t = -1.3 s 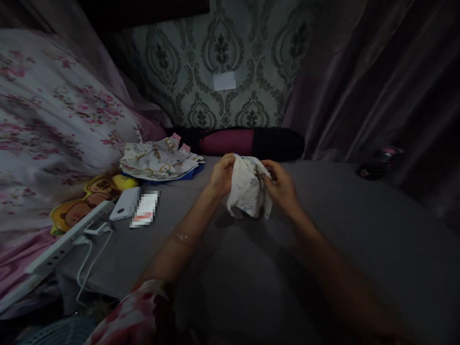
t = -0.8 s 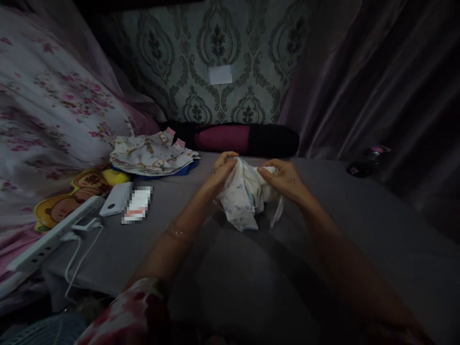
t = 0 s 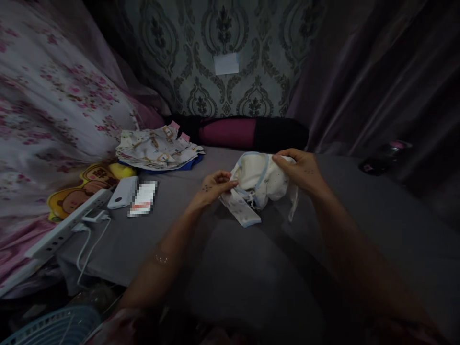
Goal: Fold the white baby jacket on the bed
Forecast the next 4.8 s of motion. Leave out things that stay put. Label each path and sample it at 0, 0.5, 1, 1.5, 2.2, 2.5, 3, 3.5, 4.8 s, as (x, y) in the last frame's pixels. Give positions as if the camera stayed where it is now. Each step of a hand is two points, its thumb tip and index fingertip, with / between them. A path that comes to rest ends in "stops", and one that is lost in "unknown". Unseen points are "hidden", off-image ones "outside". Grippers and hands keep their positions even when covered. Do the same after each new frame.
white baby jacket with blue trim: (257, 182) (258, 175) (270, 163) (266, 151) (263, 167) (269, 185) (263, 169) (262, 179) (255, 221)
left hand: (239, 181)/(232, 179) (224, 153)/(224, 154) (236, 123)/(233, 127) (241, 128)/(237, 133) unknown
right hand: (273, 157)/(274, 159) (291, 149)/(289, 153) (316, 132)/(313, 138) (301, 134)/(301, 140) (306, 144)/(303, 148) (307, 145)/(305, 151) (309, 150)/(305, 157) (293, 142)/(292, 144) (273, 185)/(273, 186)

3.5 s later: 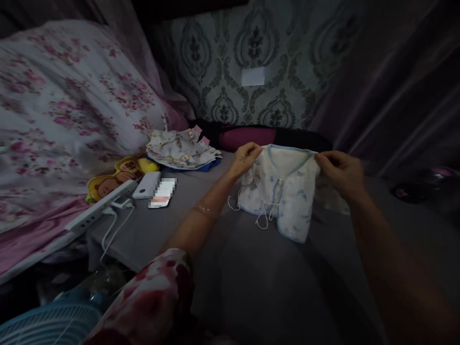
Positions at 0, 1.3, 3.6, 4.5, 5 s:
white baby jacket with blue trim: (279, 190) (266, 232) (266, 213) stops
left hand: (262, 148)/(260, 154) (252, 186)/(250, 189) (219, 180)/(218, 178) (231, 216)/(230, 207) (266, 229)/(261, 216)
right hand: (316, 157)/(314, 158) (288, 197)/(288, 199) (336, 212)/(338, 210) (269, 240)/(271, 230) (286, 224)/(278, 222)

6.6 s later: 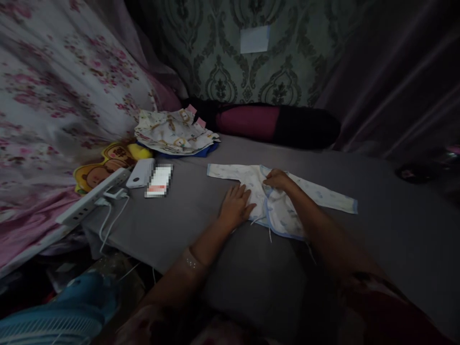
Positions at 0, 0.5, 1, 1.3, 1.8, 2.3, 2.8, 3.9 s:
left hand: (254, 205)/(250, 193) (259, 212)/(252, 192) (263, 215)/(271, 214) (258, 217)/(267, 215) (269, 211)/(273, 199) (272, 211)/(271, 197) (272, 215)/(270, 200) (261, 206)/(252, 191)
right hand: (265, 184)/(266, 183) (271, 176)/(269, 179) (278, 184)/(274, 184) (279, 183)/(273, 179) (274, 212)/(278, 199) (279, 201)/(281, 191) (278, 178)/(285, 172) (252, 171)/(252, 164)

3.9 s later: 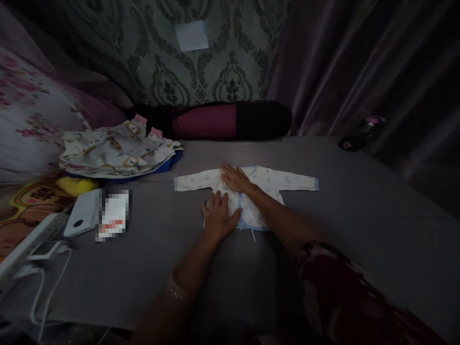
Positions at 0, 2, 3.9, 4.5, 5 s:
left hand: (239, 208)/(227, 195) (276, 197)/(278, 194) (278, 187)/(272, 172) (242, 197)/(237, 185) (237, 192)/(237, 184)
right hand: (224, 174)/(222, 166) (311, 183)/(311, 180) (288, 158)/(285, 159) (273, 164)/(271, 164) (256, 167)/(250, 170)

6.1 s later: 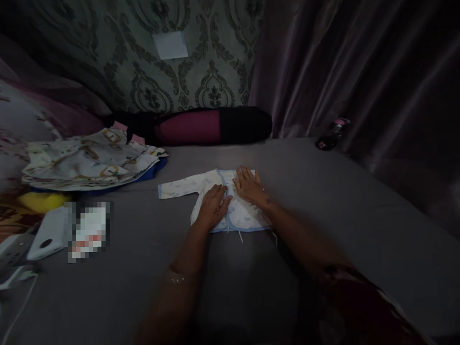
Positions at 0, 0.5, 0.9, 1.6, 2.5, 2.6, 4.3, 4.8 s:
left hand: (229, 199)/(228, 189) (234, 205)/(231, 192) (243, 219)/(237, 195) (208, 187)/(210, 185) (174, 185)/(177, 183) (168, 189)/(162, 187) (175, 165)/(175, 164) (194, 164)/(194, 164)
right hand: (234, 180)/(236, 170) (239, 181)/(241, 173) (244, 206)/(244, 191) (216, 212)/(215, 196) (211, 186)/(213, 177) (207, 184)/(210, 174) (200, 184)/(202, 176) (221, 170)/(217, 169)

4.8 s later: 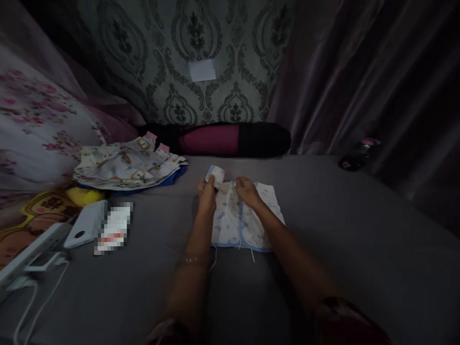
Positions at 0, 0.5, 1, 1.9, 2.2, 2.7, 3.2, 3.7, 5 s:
left hand: (212, 174)/(212, 175) (239, 183)/(237, 179) (225, 188)/(226, 180) (238, 198)/(230, 188) (242, 193)/(240, 185) (245, 199)/(243, 190) (240, 196)/(237, 187) (240, 198)/(236, 186) (243, 237)/(240, 217)
right hand: (237, 182)/(233, 181) (260, 184)/(246, 191) (249, 192)/(249, 190) (254, 195)/(257, 186) (252, 193)/(252, 185) (248, 201)/(246, 190) (250, 195)/(251, 186) (250, 197)/(251, 186) (246, 239)/(240, 221)

